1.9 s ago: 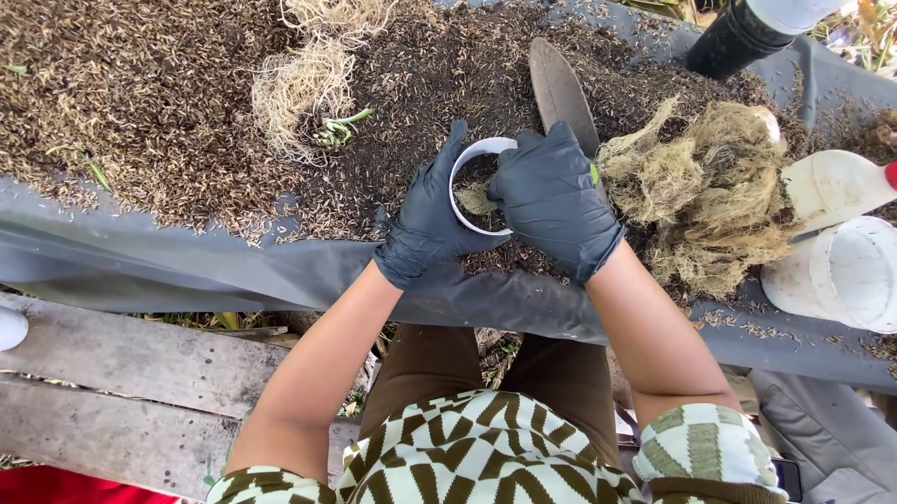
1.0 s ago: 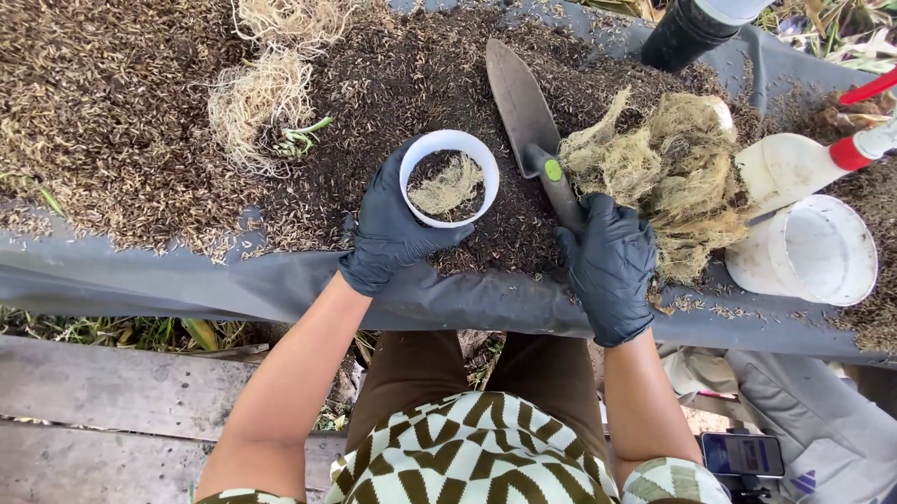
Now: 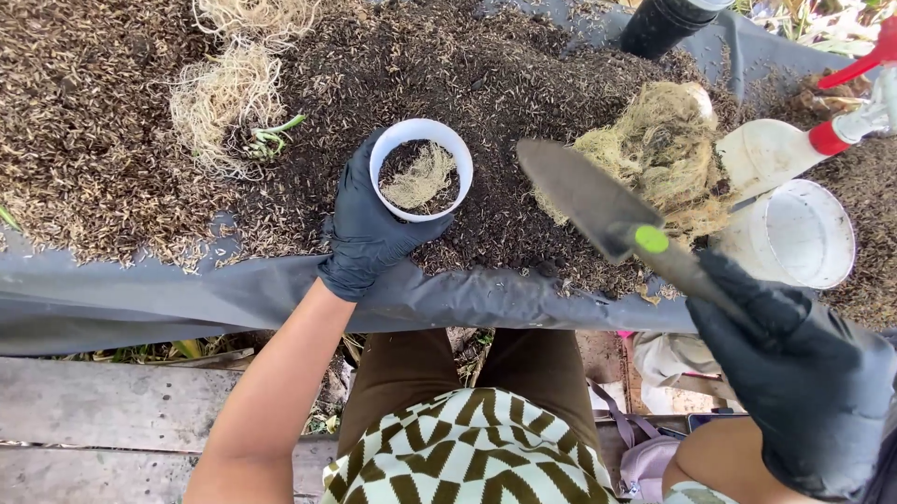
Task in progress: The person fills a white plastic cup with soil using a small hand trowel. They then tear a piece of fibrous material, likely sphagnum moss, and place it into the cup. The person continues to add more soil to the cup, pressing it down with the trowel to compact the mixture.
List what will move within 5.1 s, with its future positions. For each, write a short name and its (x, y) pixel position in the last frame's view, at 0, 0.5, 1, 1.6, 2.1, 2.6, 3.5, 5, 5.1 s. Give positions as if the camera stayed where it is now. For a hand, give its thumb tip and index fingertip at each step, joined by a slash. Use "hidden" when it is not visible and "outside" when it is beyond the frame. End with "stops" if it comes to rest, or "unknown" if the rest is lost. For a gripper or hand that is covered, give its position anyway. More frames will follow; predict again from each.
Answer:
hand trowel with green spot: (631, 231) (561, 235) (545, 225) (567, 196) (575, 163) (557, 169) (570, 171) (625, 275) (615, 298)
right hand: (703, 288)/(723, 250) (593, 293)/(605, 261) (561, 281)/(577, 259) (606, 258)/(621, 230) (640, 216)/(663, 182) (647, 205)/(653, 166) (682, 205)/(666, 143) (705, 336)/(720, 296) (709, 364)/(706, 319)

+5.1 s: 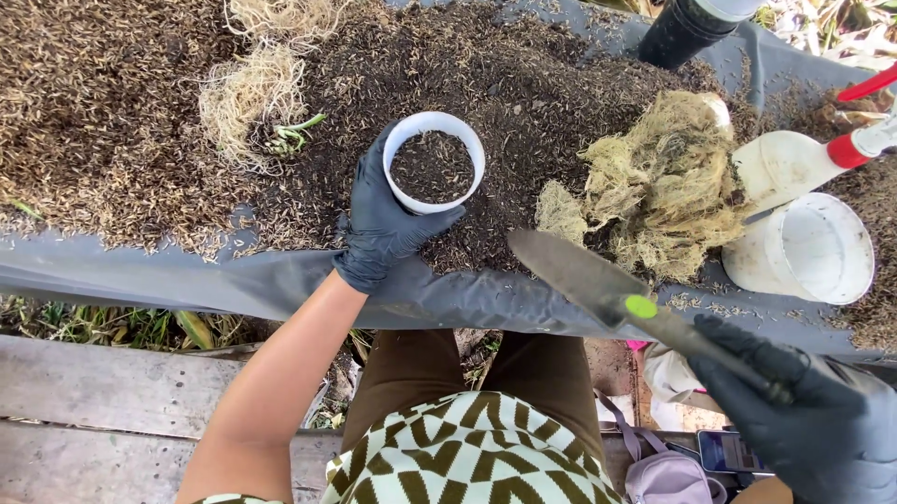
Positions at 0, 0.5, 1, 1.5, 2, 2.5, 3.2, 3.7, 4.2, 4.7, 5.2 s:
hand trowel with green spot: (622, 298) (555, 276) (525, 258) (559, 237) (592, 185) (594, 166) (573, 155) (616, 152) (591, 302) (536, 254) (529, 245)
white plastic cup: (433, 164) (422, 159) (423, 158) (423, 161) (444, 167) (463, 164) (465, 163) (460, 163) (435, 150) stops
left hand: (457, 209)/(392, 127) (452, 202)/(383, 126) (453, 201)/(383, 127) (455, 203)/(383, 128) (467, 210)/(409, 131) (482, 214)/(439, 125) (480, 213)/(434, 123) (478, 208)/(423, 124) (462, 193)/(390, 117) stops
right hand: (717, 371)/(716, 325) (599, 331)/(616, 303) (544, 309)/(558, 291) (595, 301)/(617, 276) (649, 239)/(674, 215) (687, 206)/(701, 163) (668, 199)/(670, 139) (702, 237)/(715, 184) (677, 336)/(672, 317) (562, 311)/(586, 290) (553, 299)/(574, 284)

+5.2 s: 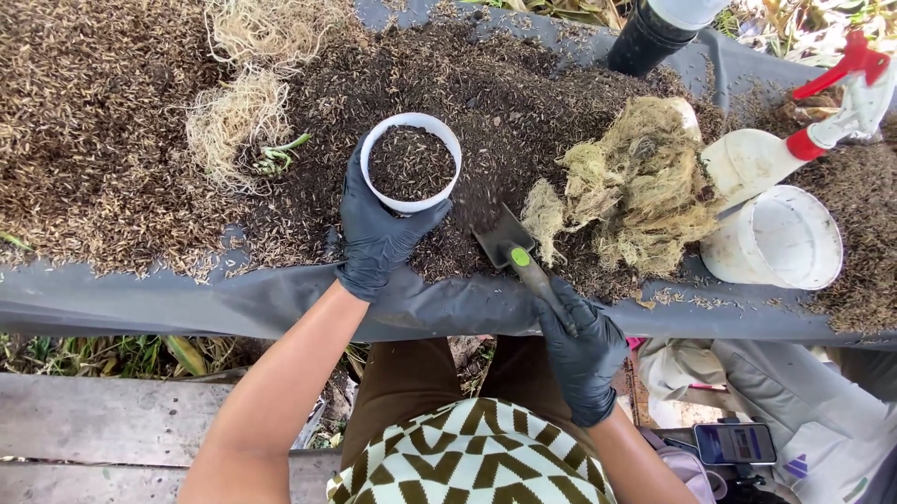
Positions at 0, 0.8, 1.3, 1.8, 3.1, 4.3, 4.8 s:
hand trowel with green spot: (513, 248) (533, 231) (557, 218) (566, 213) (589, 176) (598, 116) (592, 114)
white plastic cup: (411, 164) (415, 163) (425, 166) (427, 168) (434, 173) (454, 159) (456, 158)
left hand: (443, 197)/(370, 134) (444, 204)/(369, 135) (450, 208)/(386, 139) (452, 211)/(389, 141) (457, 216)/(397, 136) (475, 203)/(425, 122) (469, 204)/(419, 121)
right hand: (540, 299)/(558, 283) (570, 292)/(593, 273) (595, 278)/(621, 260) (608, 274)/(634, 254) (656, 218)/(681, 196) (756, 113)/(793, 102) unknown

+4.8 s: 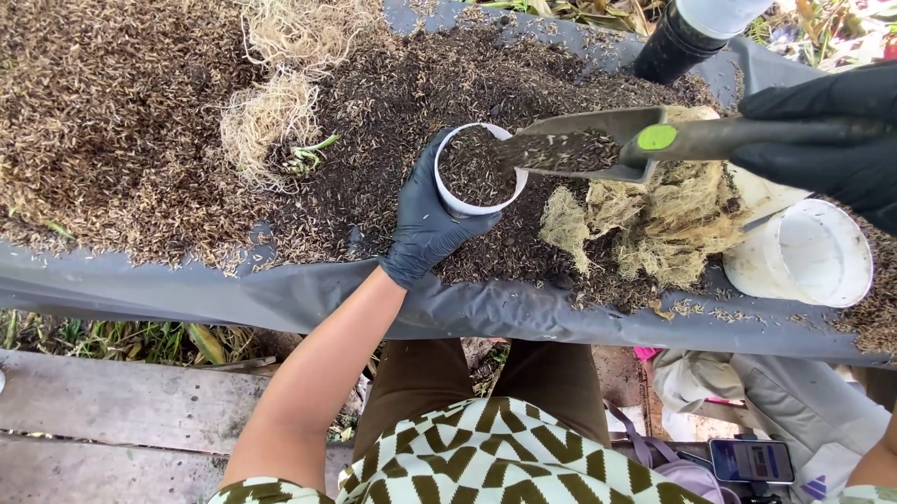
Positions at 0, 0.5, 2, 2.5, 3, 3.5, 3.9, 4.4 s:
hand trowel with green spot: (617, 127) (607, 128) (559, 168) (597, 153) (611, 161) (603, 142) (557, 142) (603, 156)

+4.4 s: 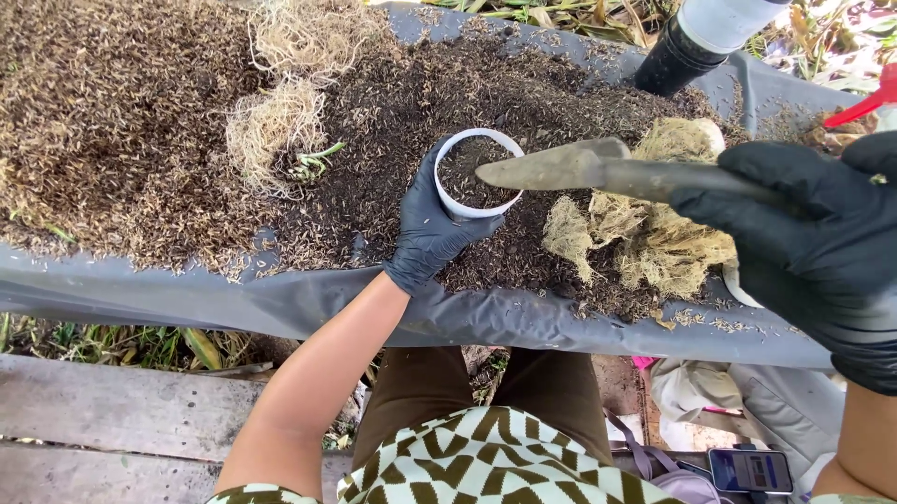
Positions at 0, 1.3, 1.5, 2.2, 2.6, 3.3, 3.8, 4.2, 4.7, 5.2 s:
hand trowel with green spot: (607, 168) (583, 164) (592, 158) (619, 159) (614, 156) (578, 174) (617, 156) (662, 179) (664, 67) (638, 76)
right hand: (757, 210)/(700, 190) (727, 189)/(661, 160) (740, 197)/(670, 161) (733, 209)/(720, 156) (722, 210)/(691, 163) (703, 183)/(648, 174) (702, 188)/(710, 177) (722, 245)/(757, 240) (708, 107)/(724, 85) (687, 100)/(694, 84)

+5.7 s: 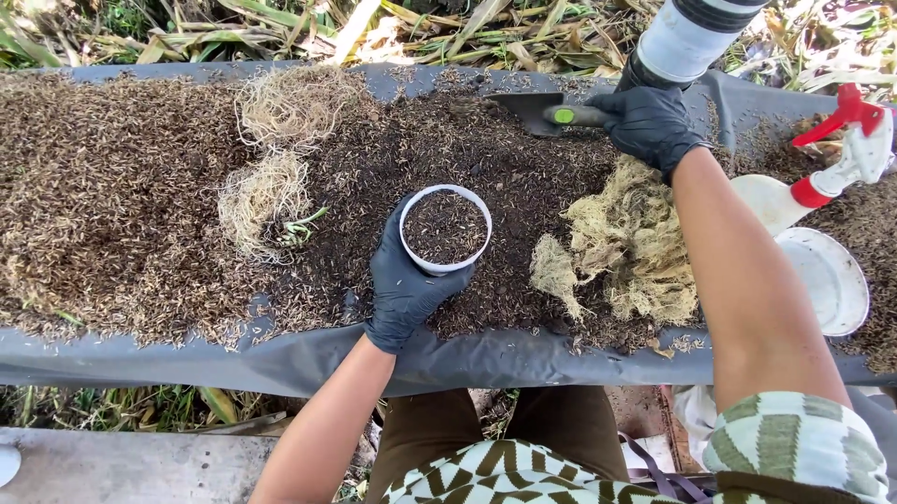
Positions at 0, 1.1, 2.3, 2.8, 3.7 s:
hand trowel with green spot: (551, 115) (541, 69) (609, 86) (593, 118) (643, 104)
right hand: (604, 119)/(585, 104) (602, 95)/(563, 57) (658, 91)/(649, 64) (660, 124)/(611, 112) (723, 132)/(680, 87)

